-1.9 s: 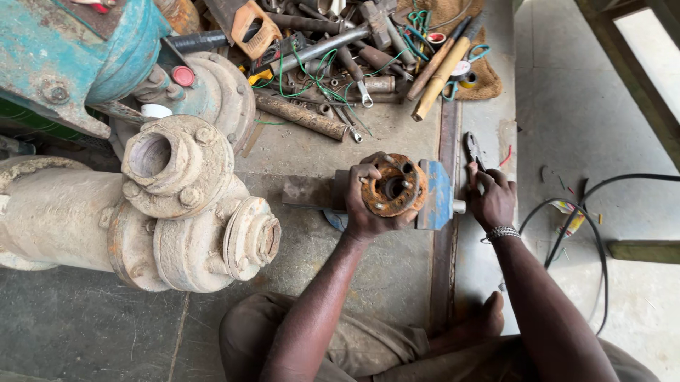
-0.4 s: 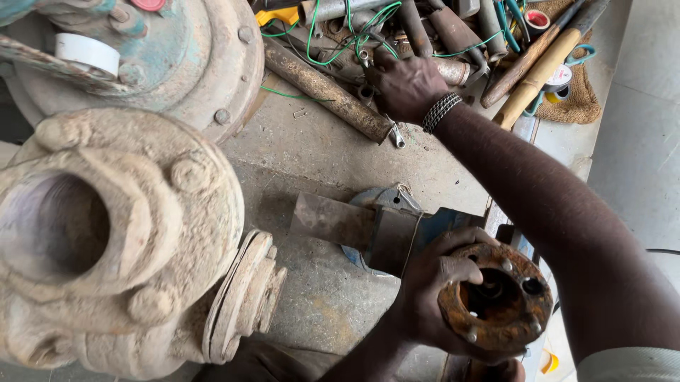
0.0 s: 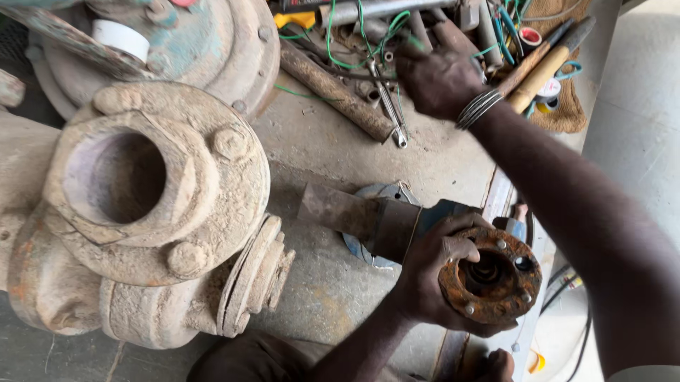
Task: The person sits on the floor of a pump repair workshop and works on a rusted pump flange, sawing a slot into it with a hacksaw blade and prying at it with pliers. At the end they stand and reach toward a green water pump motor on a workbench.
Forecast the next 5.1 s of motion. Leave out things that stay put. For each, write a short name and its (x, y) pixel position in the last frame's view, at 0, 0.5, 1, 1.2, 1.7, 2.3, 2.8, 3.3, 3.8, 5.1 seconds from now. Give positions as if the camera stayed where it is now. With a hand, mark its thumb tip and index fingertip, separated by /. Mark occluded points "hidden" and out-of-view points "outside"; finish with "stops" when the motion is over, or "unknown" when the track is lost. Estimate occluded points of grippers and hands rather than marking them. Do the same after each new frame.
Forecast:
rusted round pump flange: (489, 276) (476, 264) (456, 244) (456, 244) (465, 233) (473, 237) (484, 258) (478, 254) (462, 244) (468, 254)
thin bent metal rod (vise handle): hidden outside (558, 275) (544, 274) (558, 326) (560, 327) (540, 329) (494, 299) (476, 281) (490, 256)
left hand: (507, 329)/(472, 255) (496, 314)/(463, 239) (472, 284)/(429, 216) (472, 286)/(430, 217) (482, 267)/(446, 209) (491, 274)/(458, 213) (507, 301)/(471, 237) (504, 292)/(467, 232) (480, 279)/(443, 222) (481, 295)/(448, 234)
right hand: (406, 75)/(408, 74) outside (663, 169)/(626, 179) (630, 199)/(600, 204) outside/(640, 291) outside/(644, 314) (576, 357)/(581, 357) (497, 332)/(504, 318) (465, 310)/(474, 306) (527, 190)/(532, 188)

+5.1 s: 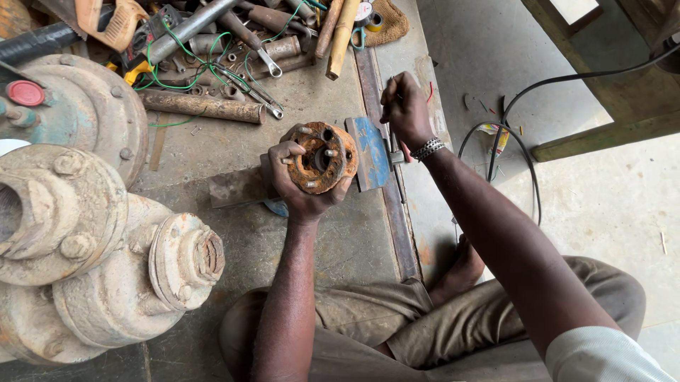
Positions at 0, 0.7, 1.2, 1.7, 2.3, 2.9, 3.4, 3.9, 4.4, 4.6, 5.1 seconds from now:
rusted round pump flange: (321, 157) (321, 164) (322, 165) (324, 161) (323, 162) (325, 164) (325, 163) (326, 157) (342, 140) (366, 146) (343, 148)
thin bent metal rod (vise handle): (395, 159) (395, 145) (395, 128) (409, 203) (404, 198) (395, 136) (394, 121) (407, 211) stops
left hand: (345, 179)/(302, 152) (346, 184)/(301, 155) (348, 189)/(304, 156) (348, 182)/(303, 154) (349, 183)/(305, 155) (351, 183)/(306, 156) (354, 184)/(306, 153) (357, 176)/(310, 145) (377, 166)/(333, 127) (386, 171)/(353, 135) (371, 178)/(321, 136)
right hand: (389, 94)/(390, 90) (400, 90)/(392, 102) (409, 57)/(402, 79) (429, 270)/(415, 248) (393, 150)/(394, 148) (391, 57)/(393, 72) (411, 51)/(400, 68) (415, 253)/(413, 252) (406, 253)/(405, 251) stops

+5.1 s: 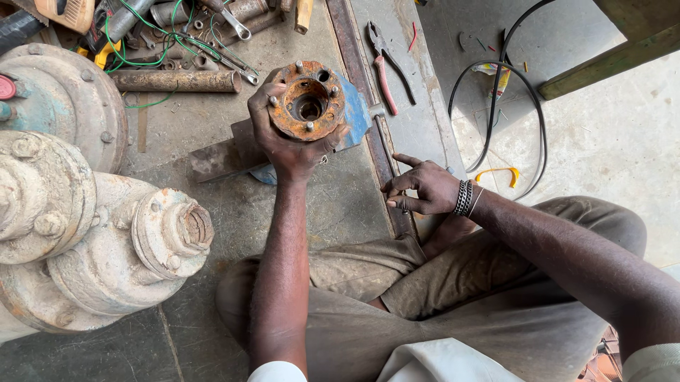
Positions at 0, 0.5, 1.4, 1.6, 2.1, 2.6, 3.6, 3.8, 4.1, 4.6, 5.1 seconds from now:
rusted round pump flange: (306, 102) (313, 104) (311, 104) (311, 107) (307, 109) (306, 109) (313, 107) (316, 108) (317, 109) (320, 107) (314, 100)
thin bent metal rod (vise handle): (391, 164) (395, 172) (384, 127) (382, 128) (382, 128) (376, 124) (342, 166) stops
left hand: (340, 131)/(282, 92) (346, 129)/(292, 90) (347, 127)/(295, 92) (346, 132)/(294, 96) (341, 133)/(289, 103) (337, 136)/(286, 103) (296, 103)/(294, 72) (288, 90)/(302, 81) (292, 86)/(307, 79) (293, 83)/(310, 75) (332, 152)/(276, 63)
right hand: (392, 207)/(393, 203) (384, 145)/(399, 153) (354, 79)/(364, 76) (358, 84)/(367, 65) (355, 85)/(368, 74) (345, 53)/(337, 55) (327, 155)/(323, 89) (320, 160)/(332, 99) (335, 149)/(329, 98) (341, 139)/(335, 99) (343, 127)/(342, 92)

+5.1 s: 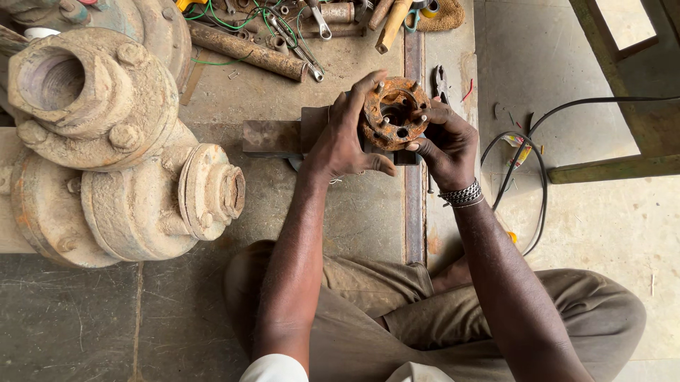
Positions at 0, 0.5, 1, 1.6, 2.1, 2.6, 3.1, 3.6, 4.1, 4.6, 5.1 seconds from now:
rusted round pump flange: (395, 114) (390, 113) (390, 114) (390, 116) (391, 116) (391, 123) (392, 120) (390, 118) stops
thin bent metal rod (vise handle): (429, 178) (429, 178) (435, 172) (427, 172) (426, 159) (431, 100) (442, 99) (426, 191) (435, 121) (437, 93) (458, 89)
left hand: (400, 165)/(377, 70) (414, 146)/(380, 88) (414, 146)/(380, 87) (415, 148)/(381, 84) (413, 151)/(381, 85) (412, 159)/(382, 92) (413, 154)/(382, 88) (414, 153)/(381, 85) (406, 156)/(375, 91) (404, 160)/(372, 95) (410, 155)/(377, 91)
right hand: (410, 146)/(417, 115) (449, 140)/(455, 126) (429, 184)/(427, 184) (421, 192)/(432, 191) (437, 120)/(441, 126) (447, 43)/(444, 55) (495, 85)/(470, 106) (418, 220)/(417, 219) (419, 117)/(422, 120) (439, 36)/(438, 44) (465, 76)/(449, 90)

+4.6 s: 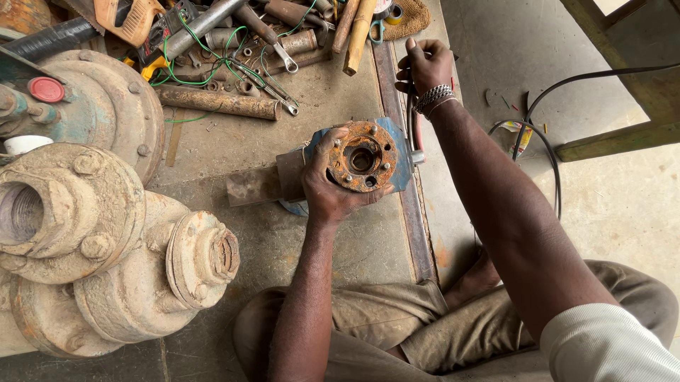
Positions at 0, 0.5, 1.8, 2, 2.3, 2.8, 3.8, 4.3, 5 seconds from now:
thin bent metal rod (vise handle): (410, 115) (422, 124) (421, 187) (422, 197) (421, 193) (437, 185) (410, 128) (423, 187) (431, 181)
left hand: (390, 188)/(344, 129) (394, 183)/(348, 125) (393, 179)/(345, 117) (390, 179)/(343, 116) (390, 178)/(344, 118) (390, 177)/(344, 116) (391, 188)/(347, 126) (394, 178)/(348, 114) (393, 177)/(349, 112)
right hand: (408, 42)/(410, 49) (438, 87)/(425, 103) (416, 208)/(421, 200) (419, 236)/(417, 228) (425, 233)/(425, 212) (452, 197)/(463, 185) (389, 92)/(393, 80) (414, 200)/(416, 207) (441, 199)/(439, 201)

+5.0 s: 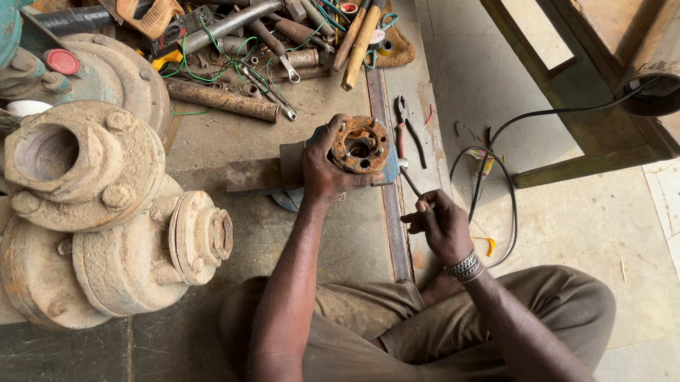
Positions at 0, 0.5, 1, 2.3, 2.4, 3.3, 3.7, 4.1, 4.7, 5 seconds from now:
thin bent metal rod (vise handle): (412, 187) (391, 140) (396, 172) (407, 148) (402, 129) (391, 140) (400, 191) (404, 205) (405, 207) (415, 204)
right hand: (420, 203)/(418, 205) (369, 89)/(377, 89) (371, 123)/(372, 118) (409, 112)/(409, 124) (390, 79)/(393, 94) (388, 142)/(387, 145) (399, 200)/(399, 207) (417, 240)/(428, 246) (420, 250)/(427, 247) (428, 232)/(441, 236)

